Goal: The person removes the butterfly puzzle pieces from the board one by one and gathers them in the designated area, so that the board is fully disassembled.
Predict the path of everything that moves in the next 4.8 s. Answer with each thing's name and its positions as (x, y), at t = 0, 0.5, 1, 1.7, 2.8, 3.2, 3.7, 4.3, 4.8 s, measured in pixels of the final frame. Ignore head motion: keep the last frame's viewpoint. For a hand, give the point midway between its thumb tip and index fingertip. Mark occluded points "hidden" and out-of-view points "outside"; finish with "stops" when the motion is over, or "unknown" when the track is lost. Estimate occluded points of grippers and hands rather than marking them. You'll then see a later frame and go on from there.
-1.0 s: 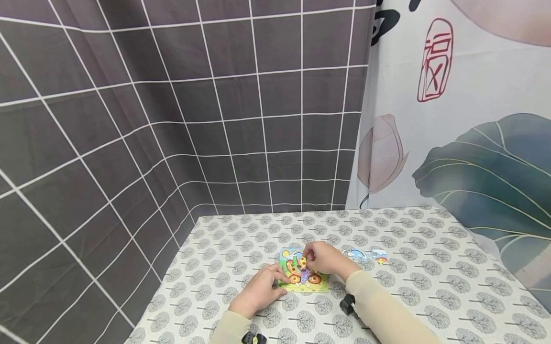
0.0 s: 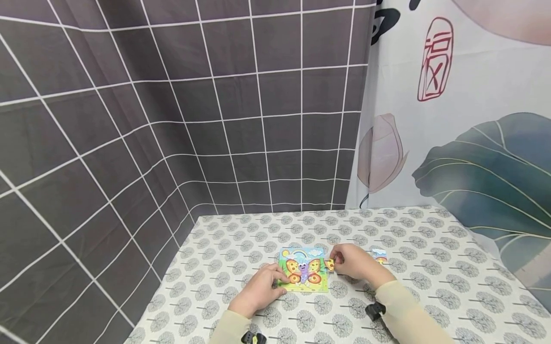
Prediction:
green and yellow butterfly wing puzzle piece: (328, 266) (339, 268) (343, 270) stops
right hand: (338, 266) (350, 270) (354, 272) (353, 273) (345, 267) (330, 268) (313, 267) stops

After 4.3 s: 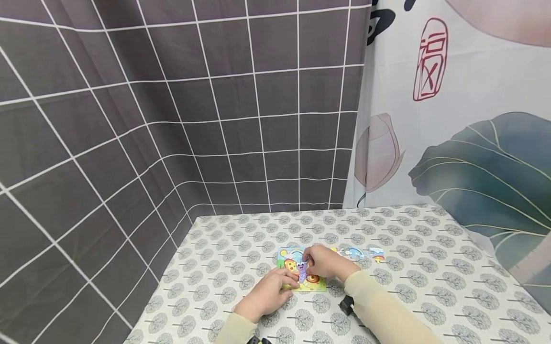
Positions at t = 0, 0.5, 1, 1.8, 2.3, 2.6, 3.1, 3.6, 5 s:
purple butterfly face puzzle piece: (302, 267) (302, 265) (302, 265) (302, 264) (302, 264) (303, 263) (309, 262) (321, 264) (358, 271)
right hand: (309, 269) (310, 268) (311, 266) (309, 264) (310, 264) (311, 263) (316, 261) (330, 262) (367, 270)

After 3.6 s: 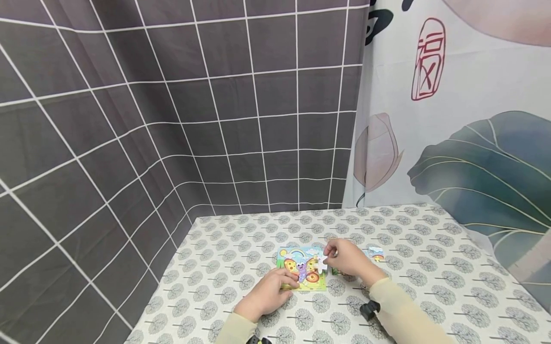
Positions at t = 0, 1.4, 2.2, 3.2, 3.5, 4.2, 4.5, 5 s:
purple butterfly face puzzle piece: (321, 264) (358, 271) stops
left hand: (299, 293) (299, 294) (299, 293) (298, 294) (299, 293) (310, 294) stops
right hand: (329, 261) (367, 269) (371, 270) (371, 268) (364, 265) (337, 264) (327, 264) (322, 269)

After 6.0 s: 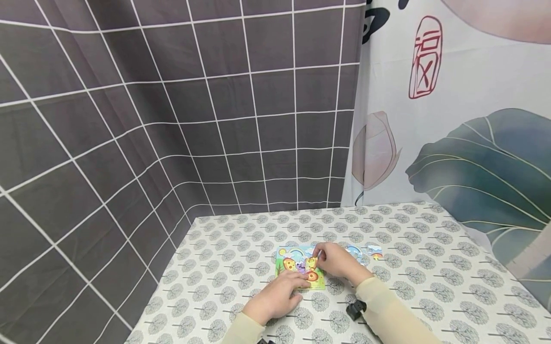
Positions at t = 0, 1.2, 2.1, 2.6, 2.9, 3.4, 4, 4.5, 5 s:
yellow butterfly wing puzzle piece: (313, 263) (314, 262) (332, 258) (347, 259) (355, 260) (367, 262) (379, 266) stops
right hand: (321, 264) (321, 260) (341, 256) (356, 258) (364, 258) (377, 261) (391, 265) (390, 266) (385, 264)

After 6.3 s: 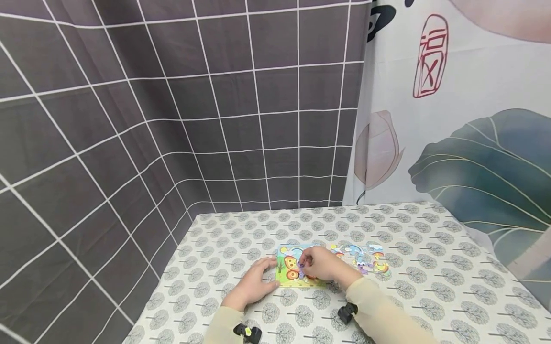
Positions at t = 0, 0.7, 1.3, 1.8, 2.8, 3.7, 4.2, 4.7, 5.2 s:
green corner puzzle piece with orange wing: (288, 278) (288, 278) (288, 278) (288, 277) (288, 275) (297, 274) (312, 275) (328, 276) (336, 282)
right hand: (306, 271) (297, 275) (295, 279) (295, 277) (294, 274) (304, 274) (320, 275) (335, 278) (343, 283)

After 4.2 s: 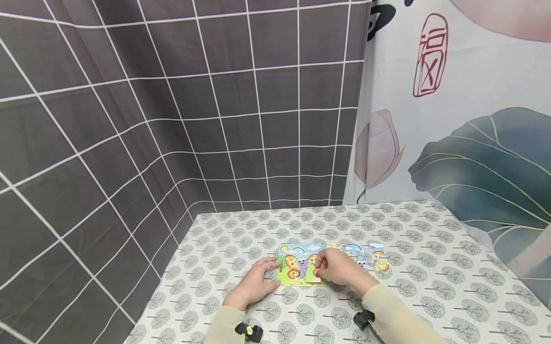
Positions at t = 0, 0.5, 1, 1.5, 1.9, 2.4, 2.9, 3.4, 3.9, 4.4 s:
green corner puzzle piece with orange wing: (313, 274) (329, 275) (337, 281) (340, 284) stops
right hand: (320, 274) (336, 277) (344, 282) (349, 285) (350, 286) (349, 286) (348, 281) (338, 274) (324, 270) (310, 276)

